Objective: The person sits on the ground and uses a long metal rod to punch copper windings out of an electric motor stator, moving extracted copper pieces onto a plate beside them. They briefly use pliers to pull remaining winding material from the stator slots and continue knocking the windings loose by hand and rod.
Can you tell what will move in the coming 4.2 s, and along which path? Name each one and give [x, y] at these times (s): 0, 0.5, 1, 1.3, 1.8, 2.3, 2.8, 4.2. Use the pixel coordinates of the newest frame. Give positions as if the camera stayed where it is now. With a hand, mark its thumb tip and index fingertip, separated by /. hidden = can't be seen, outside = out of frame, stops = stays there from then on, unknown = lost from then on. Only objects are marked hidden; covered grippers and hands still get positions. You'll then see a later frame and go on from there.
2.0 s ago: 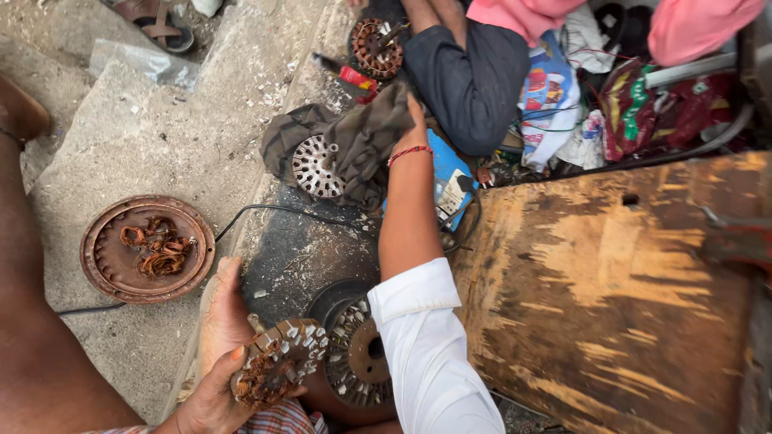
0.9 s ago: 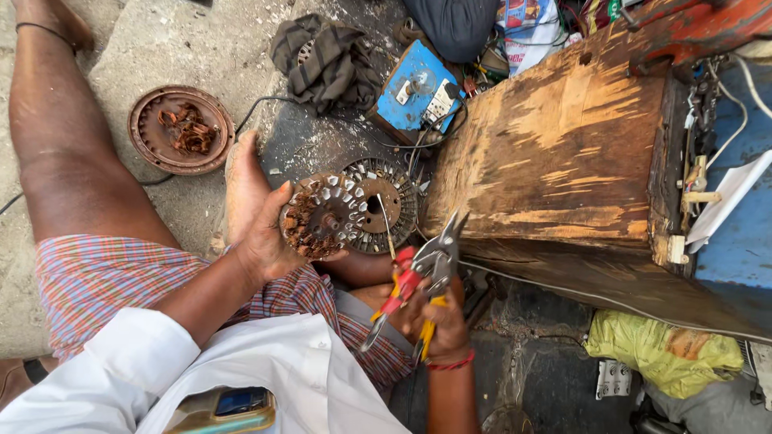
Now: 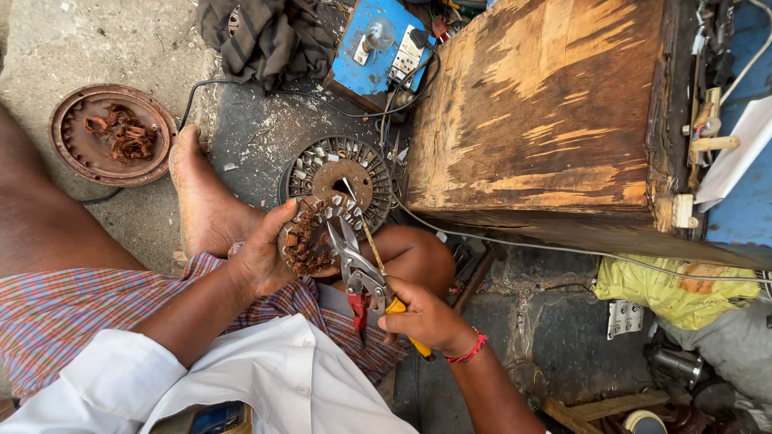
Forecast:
small motor stator with copper windings: [318, 234] [319, 244] [324, 245] [324, 246] [317, 242] [310, 237] [315, 250] [293, 233]
metal snips with red and yellow handles: [367, 280] [364, 275] [375, 270] [373, 268] [359, 260] [352, 253] [356, 265] [368, 253]
left hand: [289, 201]/[332, 208] [296, 211]/[338, 225] [303, 209]/[342, 226] [304, 210]/[342, 227] [299, 206]/[337, 224] [294, 203]/[327, 218] [297, 214]/[332, 225] [305, 216]/[309, 223]
right hand: [380, 322]/[367, 301] [381, 312]/[374, 302] [387, 303]/[399, 292] [385, 299]/[392, 282] [367, 291]/[375, 272] [350, 275]/[364, 262] [361, 292]/[378, 290] [375, 286]/[402, 265]

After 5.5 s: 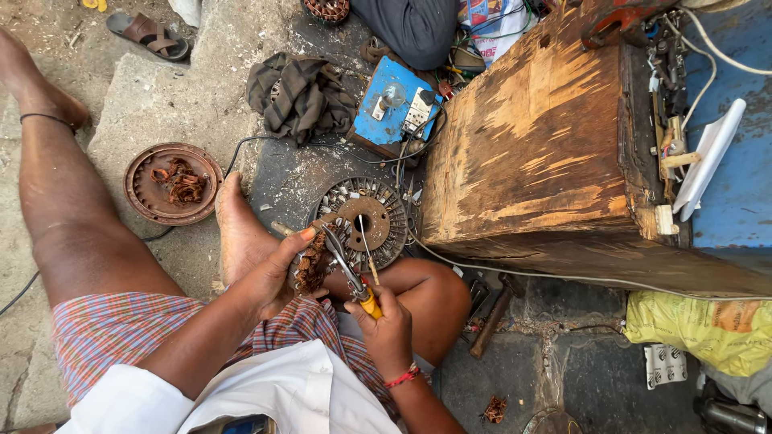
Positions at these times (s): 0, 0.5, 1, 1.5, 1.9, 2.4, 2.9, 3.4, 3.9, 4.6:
small motor stator with copper windings: [311, 259] [312, 257] [314, 240] [323, 226] [307, 242] [306, 266] [298, 261] [317, 255] [318, 258] [352, 216]
metal snips with red and yellow handles: [352, 277] [346, 287] [364, 261] [371, 229] [433, 254] [486, 330] [491, 400] [497, 376] [509, 375] [509, 375]
long metal rod with cream handle: [373, 268] [373, 268] [373, 268] [373, 268] [373, 268] [373, 268] [373, 268] [373, 268] [415, 264] [473, 261]
left hand: [304, 234]/[331, 248] [305, 231]/[334, 241] [308, 213]/[324, 222] [335, 251]/[305, 222] [297, 225]/[314, 225] [283, 246]/[312, 245] [280, 245]/[305, 246] [299, 239]/[327, 235] [301, 233]/[336, 235] [362, 250]/[348, 195]
right hand: [347, 305]/[367, 290] [368, 310]/[345, 324] [358, 279]/[384, 265] [371, 249]/[396, 235] [428, 286]/[432, 286] [481, 361]/[485, 359] [487, 409]/[483, 410] [517, 370]/[533, 380] [382, 324]/[394, 320] [429, 327]/[436, 324]

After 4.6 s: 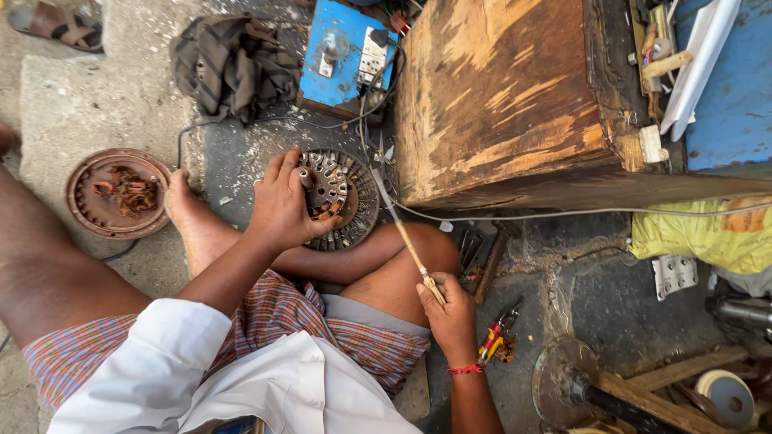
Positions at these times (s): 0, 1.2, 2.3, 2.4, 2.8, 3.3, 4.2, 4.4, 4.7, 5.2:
small motor stator with copper windings: [317, 187] [327, 195] [331, 194] [328, 196] [331, 197] [333, 193] [324, 192] stops
long metal rod with cream handle: [408, 239] [407, 262] [388, 254] [382, 250] [387, 244] [364, 192] [432, 240] [427, 238] [421, 235] [428, 239]
piece of copper winding: hidden hidden hidden hidden hidden hidden [332, 204] [311, 210] [165, 187] [110, 186]
left hand: [336, 221]/[308, 165] [342, 229]/[323, 166] [345, 229]/[326, 168] [343, 231]/[322, 169] [345, 231]/[326, 170] [352, 231]/[335, 165] [340, 208]/[326, 205] [317, 210]/[305, 207] [175, 181]/[178, 188] [111, 168]/[102, 181]
right hand: [421, 286]/[428, 281] [432, 297]/[437, 287] [411, 289]/[416, 279] [403, 287]/[409, 277] [412, 278]/[424, 272] [397, 182]/[398, 184] [459, 282]/[464, 272] [454, 277]/[458, 267] [453, 274]/[456, 263] [457, 277]/[461, 268]

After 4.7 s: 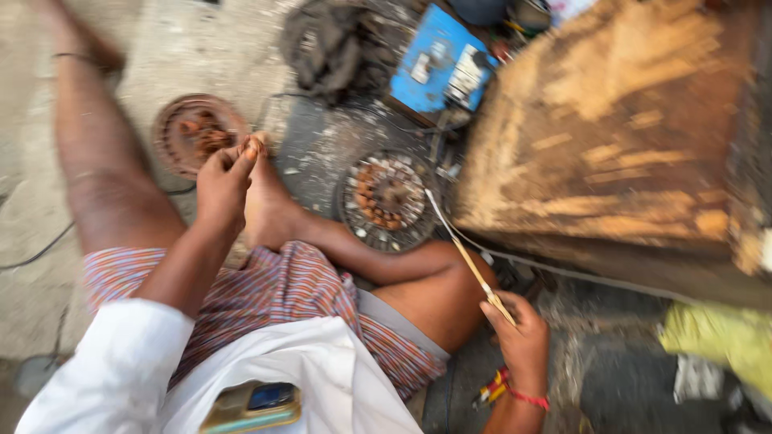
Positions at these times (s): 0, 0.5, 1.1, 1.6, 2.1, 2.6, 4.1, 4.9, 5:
long metal rod with cream handle: [470, 260] [478, 267] [457, 273] [450, 273] [457, 273] [450, 266] [444, 281] [448, 269] [449, 267]
piece of copper winding: [247, 145] [194, 128] hidden hidden hidden hidden hidden hidden hidden
left hand: [258, 142]/[257, 149] [201, 113]/[188, 122] [378, 216]/[382, 209] [371, 218]/[371, 211] [319, 191]/[322, 187] [367, 218]/[367, 208] [374, 233]/[373, 173] [374, 237]/[382, 168] [374, 236]/[383, 167]
right hand: [486, 306]/[491, 296] [489, 310]/[495, 303] [468, 318]/[474, 311] [461, 317]/[466, 310] [466, 319]/[471, 312] [461, 313]/[466, 306] [463, 323]/[470, 313] [477, 305]/[479, 298] [479, 302]/[481, 296]

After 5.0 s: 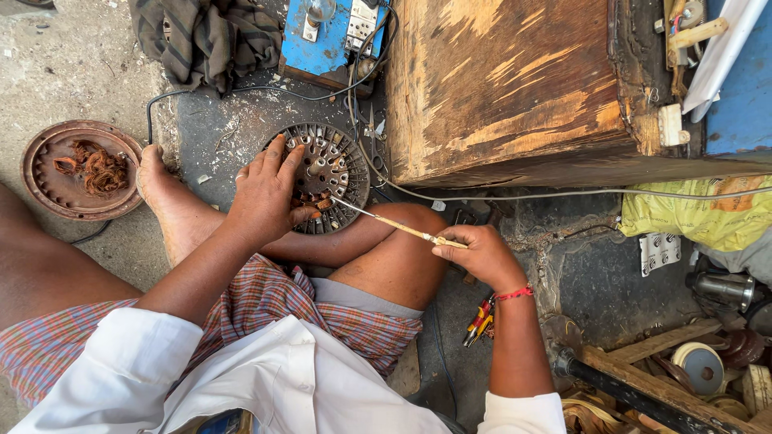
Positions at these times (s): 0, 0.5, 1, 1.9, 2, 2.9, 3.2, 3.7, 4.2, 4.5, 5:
long metal rod with cream handle: [399, 225] [396, 225] [386, 239] [386, 226] [386, 213] [383, 216] [410, 221] [408, 204] [420, 206] [428, 209] [423, 214]
piece of copper winding: hidden hidden hidden hidden hidden [315, 181] [306, 178] [72, 162] [75, 162] hidden hidden
left hand: [314, 218]/[299, 144] [315, 218]/[301, 143] [314, 219]/[300, 144] [316, 212]/[306, 144] [318, 211]/[307, 145] [324, 189]/[312, 179] [314, 181]/[308, 175] [84, 151]/[84, 158] [80, 164]/[73, 154] [241, 165]/[224, 139] [305, 181]/[310, 166]
right hand: [437, 251]/[438, 244] [430, 249]/[433, 241] [415, 271]/[422, 260] [411, 254]/[422, 246] [418, 240]/[433, 236] [423, 245]/[428, 230] [445, 259]/[454, 241] [432, 242]/[442, 228] [438, 242]/[446, 231] [442, 251]/[449, 239] [434, 258]/[442, 247]

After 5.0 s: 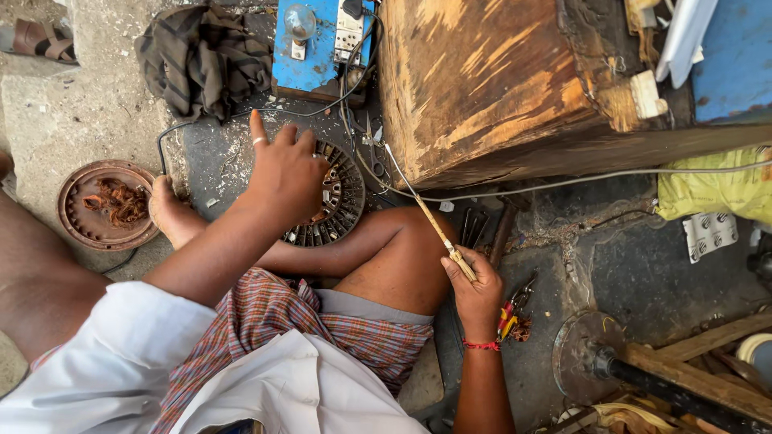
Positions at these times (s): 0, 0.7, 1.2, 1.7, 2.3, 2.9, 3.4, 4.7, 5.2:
long metal rod with cream handle: [431, 216] [439, 217] [442, 211] [447, 194] [455, 196] [436, 222] [410, 244] [401, 259] [394, 262]
left hand: [308, 195]/[311, 180] [315, 184]/[320, 168] [315, 166]/[308, 156] [110, 187]/[106, 190] [100, 177]/[88, 174] [341, 221]/[333, 209] [298, 234]/[266, 175] [320, 232]/[313, 153] [328, 229]/[311, 157]
right hand: [446, 260]/[454, 248] [451, 259]/[459, 248] [454, 255]/[461, 243] [463, 240]/[471, 228] [467, 241]/[475, 230] [458, 263]/[466, 250] [443, 277]/[450, 264] [430, 292]/[436, 281] [412, 297]/[420, 289]

